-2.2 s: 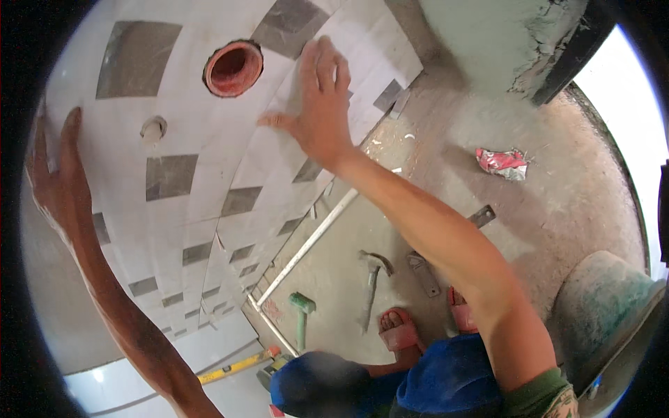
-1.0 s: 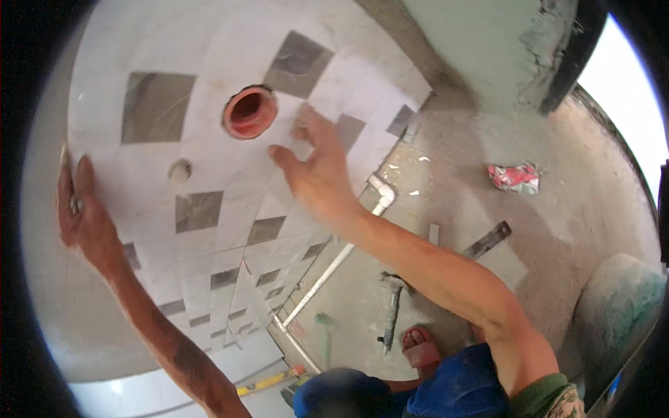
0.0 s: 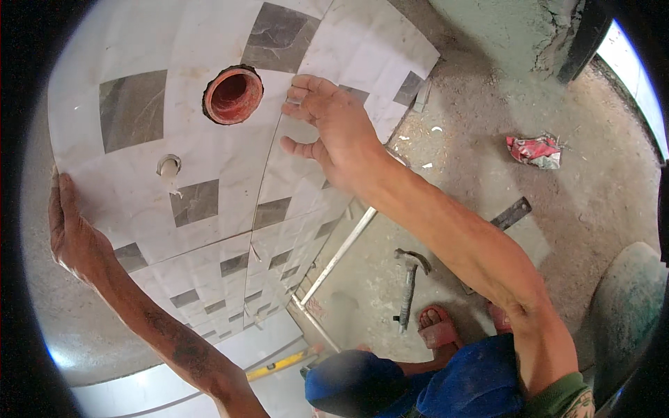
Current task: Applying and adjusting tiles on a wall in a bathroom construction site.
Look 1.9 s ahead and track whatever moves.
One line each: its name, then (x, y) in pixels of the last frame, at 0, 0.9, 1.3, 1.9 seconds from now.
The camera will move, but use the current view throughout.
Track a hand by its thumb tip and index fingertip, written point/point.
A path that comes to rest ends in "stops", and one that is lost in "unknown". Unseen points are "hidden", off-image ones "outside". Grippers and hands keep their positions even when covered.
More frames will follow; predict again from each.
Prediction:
white and grey tile with two round holes and a tan back: (172, 144) (174, 143) (173, 146) (242, 205)
left hand: (65, 184)/(61, 173) (68, 178)/(61, 175) (80, 166)/(71, 170) (119, 230)/(108, 224)
right hand: (294, 104)/(293, 84) (299, 90)/(294, 81) (295, 98)/(294, 81) (340, 163)/(371, 141)

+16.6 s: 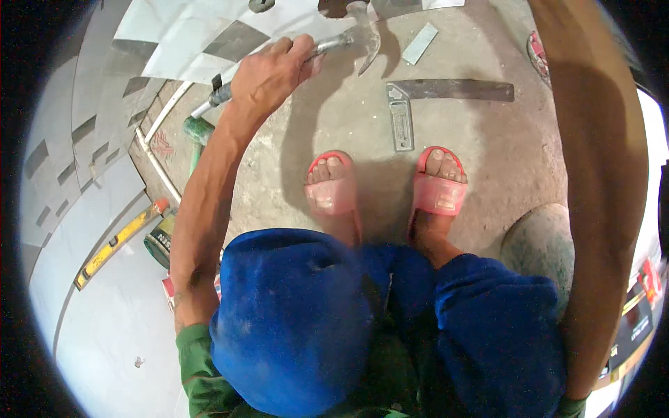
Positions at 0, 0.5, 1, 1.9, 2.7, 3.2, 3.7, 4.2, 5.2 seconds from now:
white and grey tile with two round holes and a tan back: hidden hidden hidden (350, 7) (483, 334) (509, 391) (474, 313) (464, 272) (419, 255)
claw hammer: (298, 59) (301, 88) (273, 141) (273, 141) hidden hidden hidden hidden hidden
blue-handled trowel: hidden hidden hidden hidden (540, 309) (540, 309) (540, 309) (526, 275) (550, 340)
left hand: (317, 58)/(301, 47) (321, 93)/(306, 86) (345, 90)/(339, 57) (213, 115)/(218, 80) (222, 409)/outside outside (550, 407)/(562, 386) (526, 278)/(537, 271) (540, 353)/(545, 344)

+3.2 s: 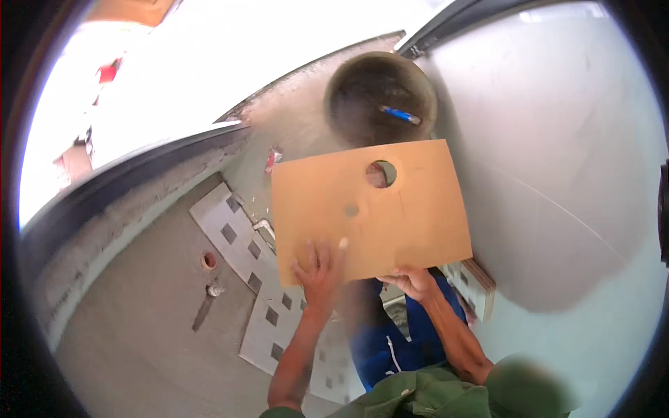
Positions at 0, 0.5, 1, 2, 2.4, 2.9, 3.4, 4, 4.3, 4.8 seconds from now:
blue-handled trowel: (396, 113) (396, 113) (392, 116) (411, 101) (401, 101) (353, 89) (377, 101) (360, 92) (379, 119) (385, 113)
left hand: (331, 271)/(340, 246) (356, 195)/(360, 172) (389, 121)/(385, 110) (407, 126)/(401, 123) (398, 125)/(393, 125) (352, 108)/(349, 106) (379, 116)/(375, 116) (352, 100)/(350, 100) (375, 125)/(368, 126) (385, 115)/(381, 112)
right hand: (397, 269)/(390, 259) (372, 255)/(372, 245) (374, 241)/(375, 235) (378, 250)/(381, 243) (375, 250)/(380, 241) (375, 254)/(378, 245) (381, 250)/(387, 240) (386, 246)/(391, 238) (384, 247)/(390, 240) (386, 241)/(391, 235)

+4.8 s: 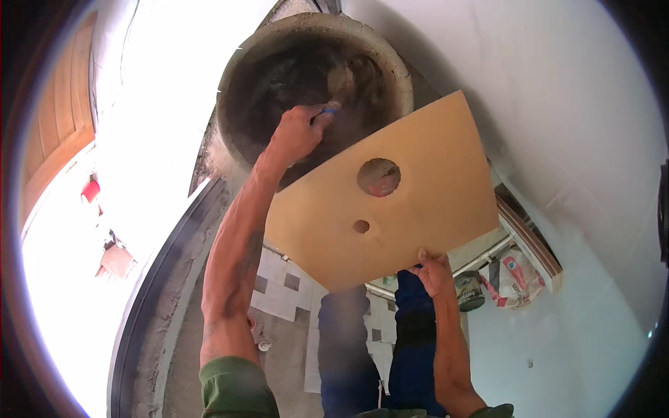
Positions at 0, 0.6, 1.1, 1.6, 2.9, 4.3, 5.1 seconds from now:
white and grey tile with two round holes and a tan back: (377, 204) (371, 197) (355, 186) (356, 185) (354, 189) (352, 187) (350, 184)
blue-handled trowel: (333, 103) (323, 161) (403, 239) (390, 224) (363, 166) (386, 134) (342, 199)
left hand: (332, 111)/(329, 105) (305, 201)/(300, 181) (404, 280)/(396, 259) (369, 241)/(362, 227) (335, 185)/(318, 175) (372, 157)/(355, 151) (351, 234)/(313, 218)
right hand: (414, 256)/(419, 244) (401, 249)/(407, 231) (385, 244)/(388, 228) (398, 234)/(397, 223) stops

